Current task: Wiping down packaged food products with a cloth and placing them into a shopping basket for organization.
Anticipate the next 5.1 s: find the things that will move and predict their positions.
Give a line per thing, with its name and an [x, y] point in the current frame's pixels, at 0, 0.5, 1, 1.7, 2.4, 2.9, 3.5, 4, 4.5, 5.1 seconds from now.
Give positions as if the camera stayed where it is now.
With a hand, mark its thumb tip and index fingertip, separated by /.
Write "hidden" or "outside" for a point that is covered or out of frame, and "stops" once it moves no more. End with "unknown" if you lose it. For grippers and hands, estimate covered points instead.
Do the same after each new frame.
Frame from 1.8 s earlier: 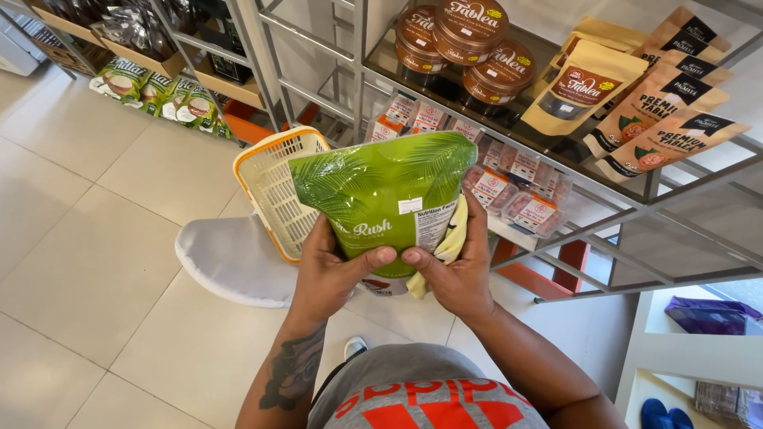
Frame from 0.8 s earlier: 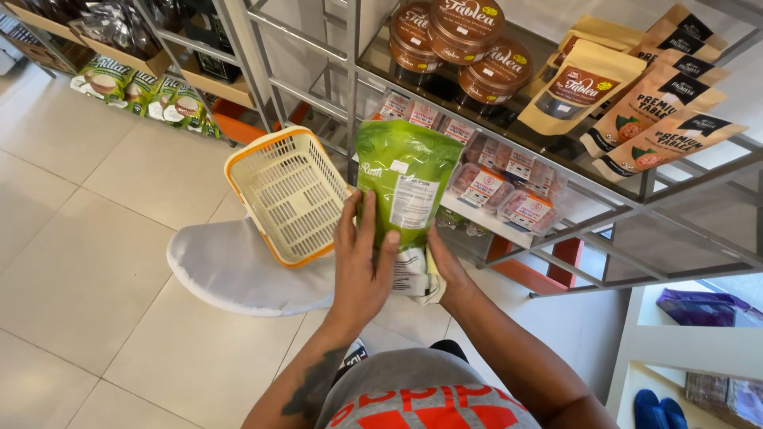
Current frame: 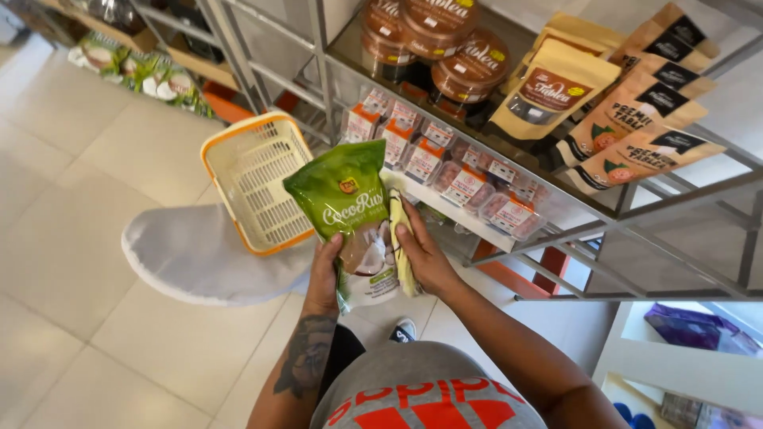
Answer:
yellow cloth: [402, 244] [364, 223] [294, 191] [297, 197] [358, 251] [421, 280] [441, 237] [445, 216] [446, 217] [437, 269]
green CocoRush coconut sugar pouch: [352, 224] [331, 226] [279, 194] [281, 193] [261, 180] stops
green CocoRush coconut sugar pouch: hidden hidden hidden hidden hidden hidden [439, 199] [439, 199] [438, 201] [418, 250]
left hand: [338, 238]/[348, 218] [319, 235]/[310, 206] [257, 192]/[247, 173] [262, 195]/[247, 192] [352, 223]/[353, 217] [419, 256]/[425, 259] [436, 219]/[437, 217] [437, 206]/[439, 202] [436, 209]/[436, 205] [408, 261]/[407, 239]
right hand: [399, 230]/[399, 204] [356, 211]/[356, 194] [287, 174]/[284, 161] [289, 179]/[297, 169] [361, 223]/[359, 217] [421, 262]/[421, 255] [441, 224]/[448, 220] [445, 208]/[461, 200] [449, 207]/[454, 203] [435, 255]/[438, 250]

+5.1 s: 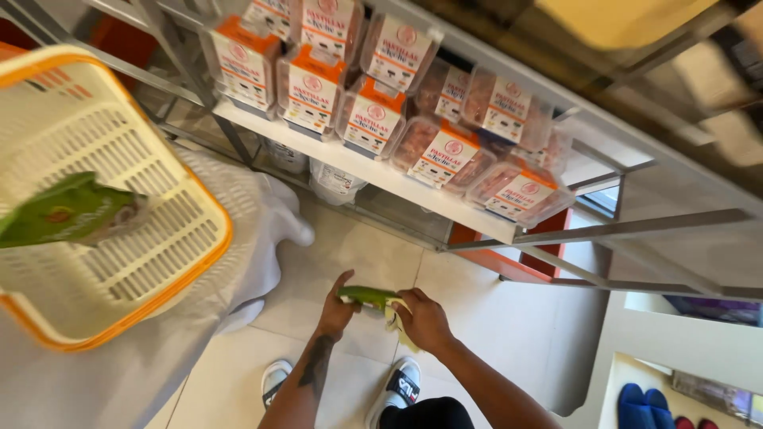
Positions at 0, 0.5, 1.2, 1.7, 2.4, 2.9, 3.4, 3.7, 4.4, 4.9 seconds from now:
yellow cloth: [401, 324] [481, 400] [394, 338] hidden hidden outside outside outside outside outside
green CocoRush coconut sugar pouch: [370, 299] outside outside hidden hidden hidden hidden hidden hidden hidden
left hand: [360, 304]/[354, 271] [369, 424]/[355, 348] outside/[289, 298] outside/[104, 322] outside/[9, 363] outside/[120, 393] outside/[96, 361] unknown
right hand: [396, 303]/[399, 293] [463, 363]/[450, 325] outside/[328, 298] unknown

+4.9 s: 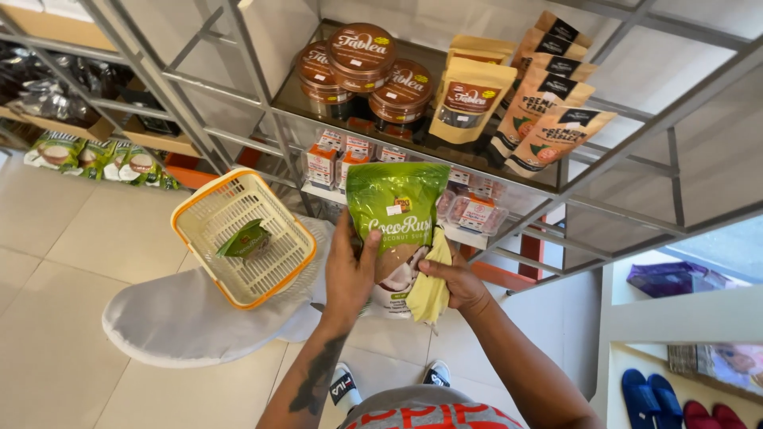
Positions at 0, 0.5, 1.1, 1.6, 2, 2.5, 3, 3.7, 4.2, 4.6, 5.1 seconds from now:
yellow cloth: [430, 284] [485, 272] [467, 278] [401, 281] [361, 272] [353, 252] [308, 230] [268, 236] [289, 256] [313, 265] [372, 276]
green CocoRush coconut sugar pouch: [395, 232] [457, 241] [435, 239] [390, 235] [338, 234] [320, 231] [270, 230] [242, 240] [253, 244] [242, 236] [242, 236]
left hand: [375, 234]/[350, 211] [437, 238]/[466, 230] [413, 221]/[458, 220] [372, 239]/[406, 239] [336, 248]/[299, 226] [312, 247]/[303, 227] [264, 247]/[255, 234] [241, 255]/[235, 246] [246, 259]/[237, 266] [281, 252]/[279, 251] [358, 251]/[374, 254]
right hand: [422, 262]/[416, 232] [478, 291]/[499, 237] [450, 300]/[480, 251] [405, 254]/[415, 231] [355, 241]/[359, 228] [346, 226]/[347, 219] [289, 215]/[289, 204] [258, 224]/[260, 215] [276, 235]/[290, 219] [302, 240]/[308, 244] [368, 256]/[369, 256]

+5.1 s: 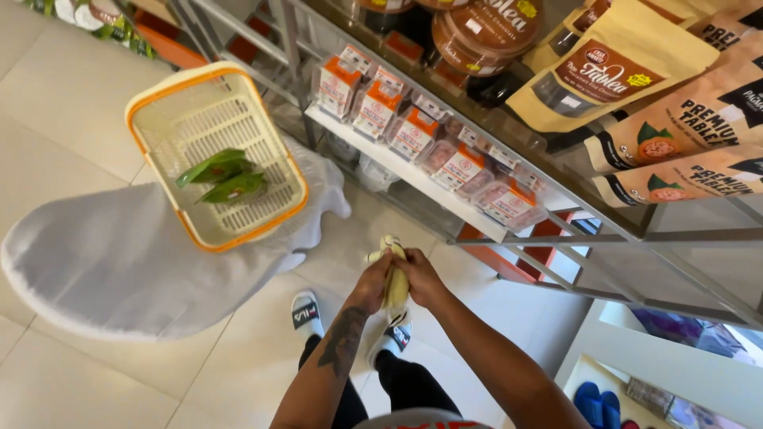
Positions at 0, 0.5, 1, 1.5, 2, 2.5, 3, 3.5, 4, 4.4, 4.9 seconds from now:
yellow cloth: [395, 280] [398, 209] [403, 178] [408, 191] [404, 281] [415, 278] [368, 256] [304, 245] [468, 286] [521, 326] [424, 266]
white coconut flour pouch: [376, 174] [376, 174] [376, 174] [394, 166] [393, 227] [365, 194] [328, 179] [364, 206] [370, 205] [466, 242] [362, 183]
left hand: [385, 248]/[402, 254] [388, 195]/[391, 188] [391, 167]/[393, 161] [385, 196]/[381, 189] [394, 279]/[371, 231] [398, 281]/[365, 230] [337, 238]/[342, 217] [364, 265]/[363, 239] [381, 264]/[371, 219] [459, 285]/[416, 201] [338, 245]/[406, 225]
right hand: [395, 254]/[394, 250] [401, 202]/[404, 190] [401, 163]/[413, 153] [402, 177]/[407, 175] [402, 246]/[400, 246] [444, 245]/[447, 219] [385, 312]/[375, 279] [346, 268]/[314, 231] [447, 235]/[427, 222] [461, 244]/[449, 220] [394, 353]/[402, 300]

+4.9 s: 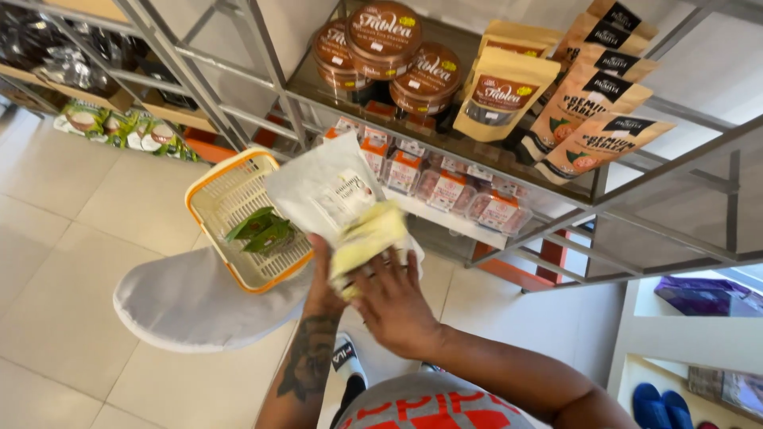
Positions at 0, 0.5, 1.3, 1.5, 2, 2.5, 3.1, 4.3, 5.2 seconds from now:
yellow cloth: [367, 242] [367, 198] [402, 252] [398, 260] [389, 217] [322, 222] [326, 247] [218, 191] [262, 219]
white coconut flour pouch: [337, 209] [336, 239] [353, 238] [339, 227] [358, 231] [306, 233] [287, 249] [202, 202] [218, 211]
left hand: [314, 239]/[362, 225] [289, 255]/[330, 229] [345, 249]/[336, 231] [333, 243]/[323, 226] [354, 249]/[342, 227] [312, 255]/[302, 240] [260, 280]/[248, 251] [150, 208]/[145, 203] [177, 236]/[155, 233]
right hand: [357, 301]/[356, 264] [372, 214]/[372, 184] [401, 215]/[398, 206] [399, 244]/[398, 230] [393, 258]/[395, 234] [325, 265]/[320, 235] [300, 223]/[305, 195] [192, 175]/[188, 172] [243, 198]/[246, 192]

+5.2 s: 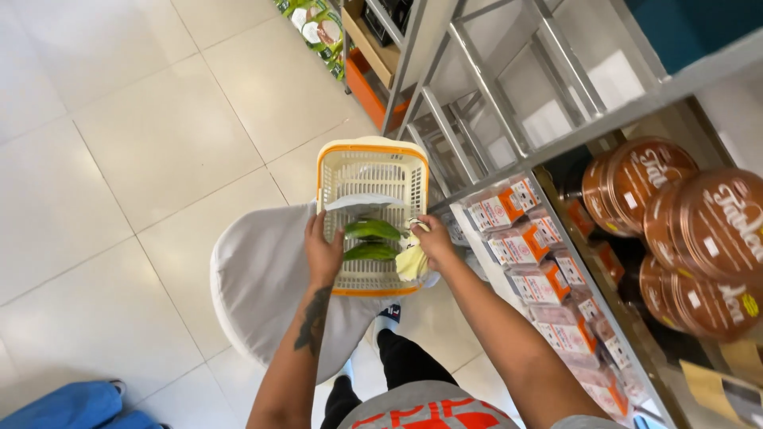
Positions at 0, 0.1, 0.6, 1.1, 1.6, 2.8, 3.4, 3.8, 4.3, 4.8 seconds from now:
yellow cloth: [411, 257] [408, 266] [396, 331] [436, 389] outside [499, 273] [491, 241] [492, 257] [513, 353] outside
white coconut flour pouch: hidden hidden [454, 232] [454, 232] [454, 232] [454, 232] [454, 232] [482, 233] [496, 329] [553, 393]
left hand: [341, 232]/[324, 213] [346, 245]/[332, 226] [396, 336]/[395, 322] [446, 380]/[447, 374] [499, 421]/[497, 400] [493, 268]/[493, 258] [487, 246]/[485, 236] [486, 266]/[483, 256] [476, 325]/[471, 314] [546, 424]/[537, 376]
right hand: [411, 226]/[415, 218] [412, 236]/[413, 230] [417, 317]/[418, 303] [467, 393]/[462, 382] [520, 420]/[504, 408] [500, 267]/[506, 259] [500, 230]/[511, 226] [498, 252]/[503, 248] [521, 343]/[525, 342] outside

